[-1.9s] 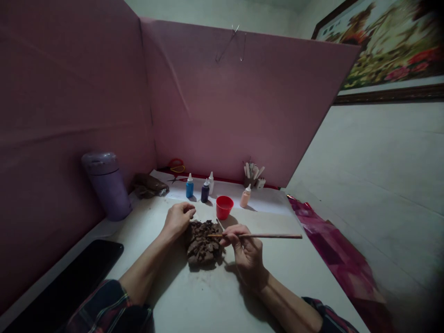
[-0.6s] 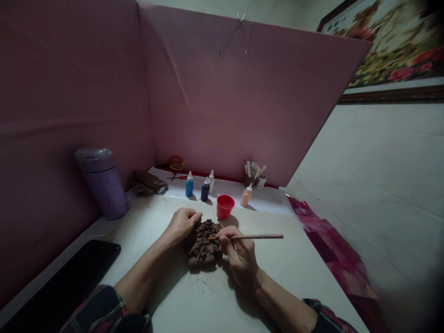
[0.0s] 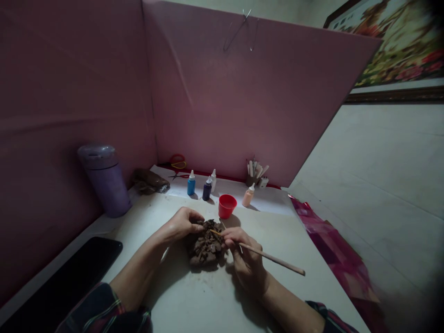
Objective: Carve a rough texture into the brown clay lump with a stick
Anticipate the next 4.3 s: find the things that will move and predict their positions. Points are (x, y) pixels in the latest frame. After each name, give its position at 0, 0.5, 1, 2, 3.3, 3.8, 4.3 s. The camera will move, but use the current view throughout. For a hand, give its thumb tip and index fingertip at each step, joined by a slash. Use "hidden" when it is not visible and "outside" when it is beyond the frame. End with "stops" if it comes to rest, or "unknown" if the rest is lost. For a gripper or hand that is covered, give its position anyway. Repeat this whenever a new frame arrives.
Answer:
long wooden stick: (255, 251) (273, 251) (257, 255) (257, 255) (246, 242) (259, 239) (259, 245)
left hand: (207, 230)/(206, 227) (203, 231)/(209, 227) (203, 230)/(208, 221) (205, 231)/(214, 226) (206, 231)/(212, 225) (207, 232)/(214, 226) (206, 222)/(208, 216)
right hand: (230, 241)/(225, 246) (239, 235)/(232, 238) (228, 243)/(221, 247) (230, 245)/(223, 252) (225, 240)/(221, 251) (236, 234)/(230, 241) (234, 240)/(229, 249)

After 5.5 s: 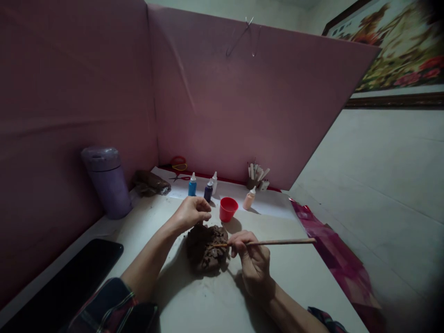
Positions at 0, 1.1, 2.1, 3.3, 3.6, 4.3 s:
left hand: (211, 218)/(211, 215) (208, 217)/(207, 216) (190, 232)/(203, 230) (203, 221)/(206, 217) unknown

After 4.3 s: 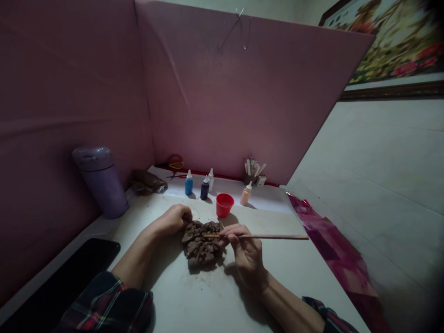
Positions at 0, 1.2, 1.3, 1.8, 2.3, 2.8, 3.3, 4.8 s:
long wooden stick: (256, 237) (254, 244) (251, 247) (252, 241) (252, 245) (257, 241) (248, 239) (247, 234)
left hand: (186, 225)/(190, 225) (196, 230)/(195, 221) (196, 235)/(197, 226) stops
right hand: (234, 234)/(226, 239) (229, 236)/(221, 237) (225, 237)/(217, 241) (228, 241)/(221, 249) (224, 240)/(219, 248) (227, 239)/(221, 246) (223, 237)/(218, 244) (224, 236)/(220, 245)

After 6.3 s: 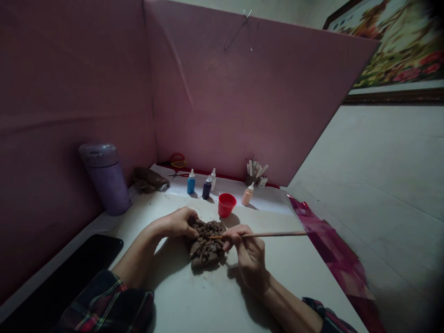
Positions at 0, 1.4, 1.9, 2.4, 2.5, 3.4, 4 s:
long wooden stick: (258, 235) (255, 254) (266, 246) (252, 263) (251, 268) (253, 242) (253, 243)
right hand: (236, 234)/(229, 240) (228, 248)/(223, 257) (237, 238)/(229, 242) (225, 250)/(219, 256) (223, 252)/(219, 259) (231, 240)/(224, 245) (229, 237)/(225, 247)

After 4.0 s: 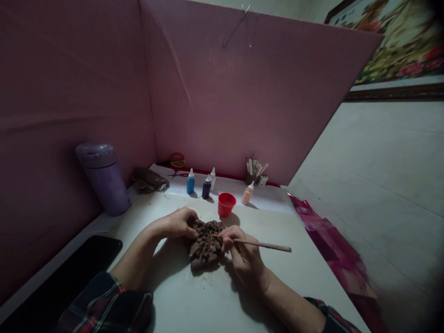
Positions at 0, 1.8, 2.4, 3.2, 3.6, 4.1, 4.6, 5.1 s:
long wooden stick: (253, 243) (256, 243) (277, 231) (272, 242) (257, 242) (264, 227) (266, 230) (270, 232)
right hand: (229, 238)/(224, 248) (233, 242)/(224, 249) (251, 226)/(242, 231) (244, 234)/(235, 239) (232, 238)/(223, 244) (246, 226)/(236, 232) stops

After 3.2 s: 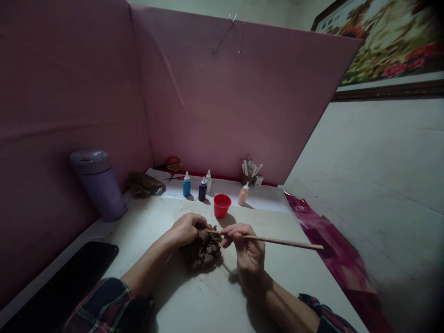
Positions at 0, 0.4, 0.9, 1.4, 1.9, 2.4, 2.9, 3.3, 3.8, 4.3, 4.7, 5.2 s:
brown clay lump: (202, 249) (202, 249) (202, 248) (202, 248) (202, 247) (202, 248) (202, 248) (202, 248) (202, 247) (203, 246) (203, 219) (205, 232)
long wooden stick: (264, 240) (250, 241) (256, 226) (259, 228) (262, 230) (264, 231) (254, 217) (253, 217) (253, 217) (255, 216) (267, 217) (265, 217)
right hand: (238, 233)/(229, 239) (226, 238)/(217, 245) (240, 226)/(230, 232) (239, 227)/(230, 233) (240, 228)/(230, 234) (241, 229)/(232, 235) (240, 218)/(236, 226) (244, 215)/(240, 225) (242, 216)/(238, 226) (245, 216)/(241, 225) (255, 214)/(248, 221) (253, 213)/(247, 221)

